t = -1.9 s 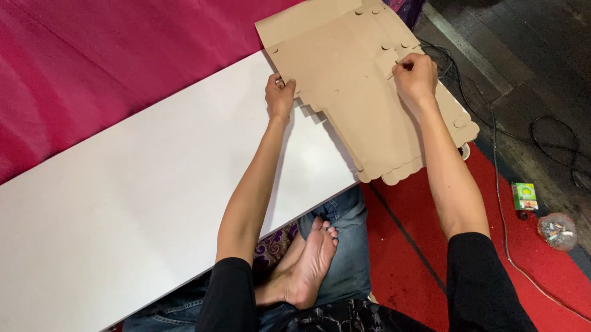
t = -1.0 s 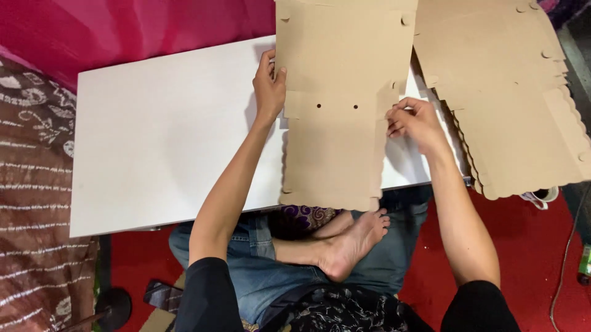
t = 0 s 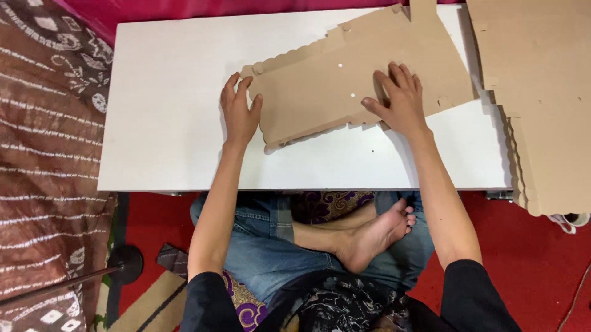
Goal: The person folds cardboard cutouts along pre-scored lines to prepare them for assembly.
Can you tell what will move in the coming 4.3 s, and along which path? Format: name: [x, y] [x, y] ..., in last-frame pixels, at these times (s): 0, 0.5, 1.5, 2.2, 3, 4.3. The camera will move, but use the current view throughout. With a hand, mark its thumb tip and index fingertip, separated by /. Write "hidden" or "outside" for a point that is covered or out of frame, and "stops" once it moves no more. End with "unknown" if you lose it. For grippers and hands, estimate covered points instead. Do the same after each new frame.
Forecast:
flat brown die-cut cardboard sheet: [360, 78] [372, 72] [372, 73] [369, 77] stops
left hand: [257, 96]/[251, 80] [266, 69]/[263, 48] [267, 81]/[277, 64] [276, 82]/[278, 65] [271, 81]/[272, 63] [266, 76]/[269, 61]
right hand: [365, 100]/[376, 75] [346, 91]/[352, 67] [319, 104]/[337, 70] [283, 133]/[279, 115] [287, 132]/[283, 121] [266, 144]/[272, 105]

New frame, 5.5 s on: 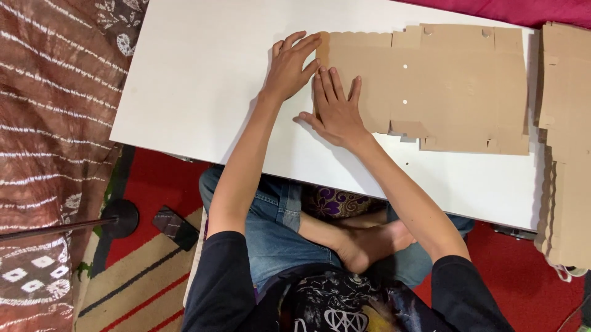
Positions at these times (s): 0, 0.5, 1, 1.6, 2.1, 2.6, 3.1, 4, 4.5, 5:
left hand: [317, 59]/[321, 41] [318, 59]/[321, 41] [310, 54]/[320, 42] [311, 57]/[319, 41] [313, 95]/[320, 77] [313, 51]/[325, 32] [309, 50]/[327, 34] [312, 49]/[323, 35] [311, 46]/[324, 36] [315, 44]/[324, 36]
right hand: [299, 112]/[315, 75] [298, 155]/[314, 112] [296, 110]/[313, 75] [304, 126]/[318, 86] [311, 124]/[318, 92] [313, 125]/[321, 91] [307, 84]/[319, 54] [299, 149]/[316, 109] [298, 107]/[316, 73] [302, 103]/[312, 62]

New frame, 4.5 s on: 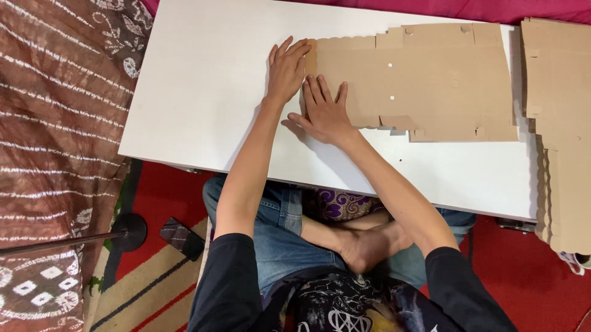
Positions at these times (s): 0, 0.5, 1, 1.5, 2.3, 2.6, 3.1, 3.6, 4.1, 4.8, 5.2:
left hand: [300, 56]/[312, 47] [303, 55]/[311, 47] [304, 60]/[310, 47] [305, 49]/[312, 46] [303, 59]/[310, 47] [304, 60]/[310, 47] [302, 56]/[311, 47] [302, 52]/[310, 47] [303, 60]/[309, 45] [337, 102]/[317, 82] [334, 71]/[316, 49]
right hand: [289, 113]/[305, 81] [293, 109]/[301, 71] [300, 165]/[301, 123] [294, 123]/[299, 87] [293, 136]/[300, 96] [296, 164]/[299, 122] [290, 122]/[300, 85] [290, 98]/[301, 60] [295, 161]/[302, 119] stops

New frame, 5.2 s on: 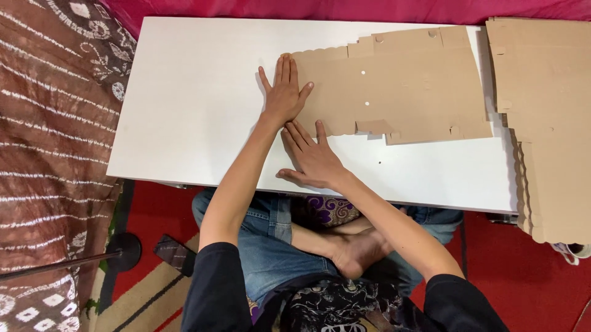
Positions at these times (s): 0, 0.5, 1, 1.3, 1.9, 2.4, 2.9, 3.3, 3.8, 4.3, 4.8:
left hand: [312, 81]/[294, 61] [313, 102]/[295, 79] [318, 136]/[298, 116] [318, 107]/[297, 88] [306, 77]/[289, 55] [311, 124]/[293, 104] [318, 109]/[299, 90] [312, 81]/[294, 58] [308, 88]/[293, 67] [316, 126]/[299, 107] [311, 83]/[294, 68]

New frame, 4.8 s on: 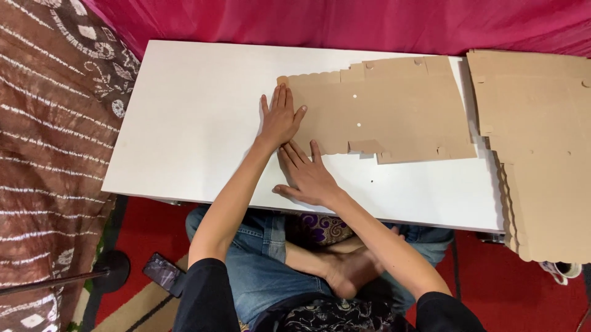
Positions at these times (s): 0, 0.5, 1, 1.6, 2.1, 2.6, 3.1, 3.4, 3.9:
left hand: [306, 105]/[289, 90] [299, 112]/[288, 94] [296, 125]/[287, 108] [302, 114]/[291, 98] [299, 107]/[293, 88] [295, 107]/[292, 85] [293, 108]/[289, 90] [290, 111]/[287, 95] [283, 111]/[288, 95]

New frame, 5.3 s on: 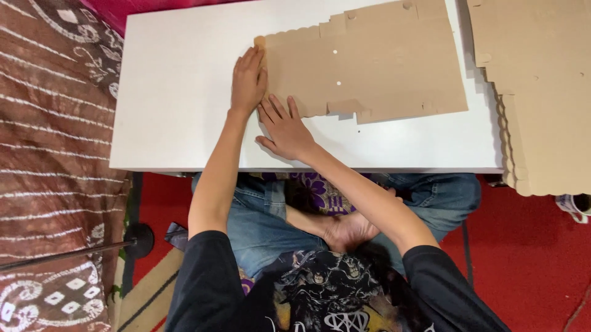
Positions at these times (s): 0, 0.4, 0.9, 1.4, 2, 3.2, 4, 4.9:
flat brown die-cut cardboard sheet: [354, 65] [354, 67] [350, 68] [351, 67] [346, 66] [348, 65] [346, 65] [340, 67]
left hand: [262, 68]/[263, 50] [266, 73]/[265, 54] [266, 72]/[265, 53] [261, 67]/[260, 47] [257, 58]/[256, 41] [249, 66]/[257, 51] stops
right hand: [255, 137]/[258, 106] [256, 139]/[261, 113] [255, 138]/[260, 111] [255, 139]/[260, 107] [255, 141]/[257, 109] [246, 122]/[255, 90] [245, 136]/[259, 103] [251, 149]/[256, 111]

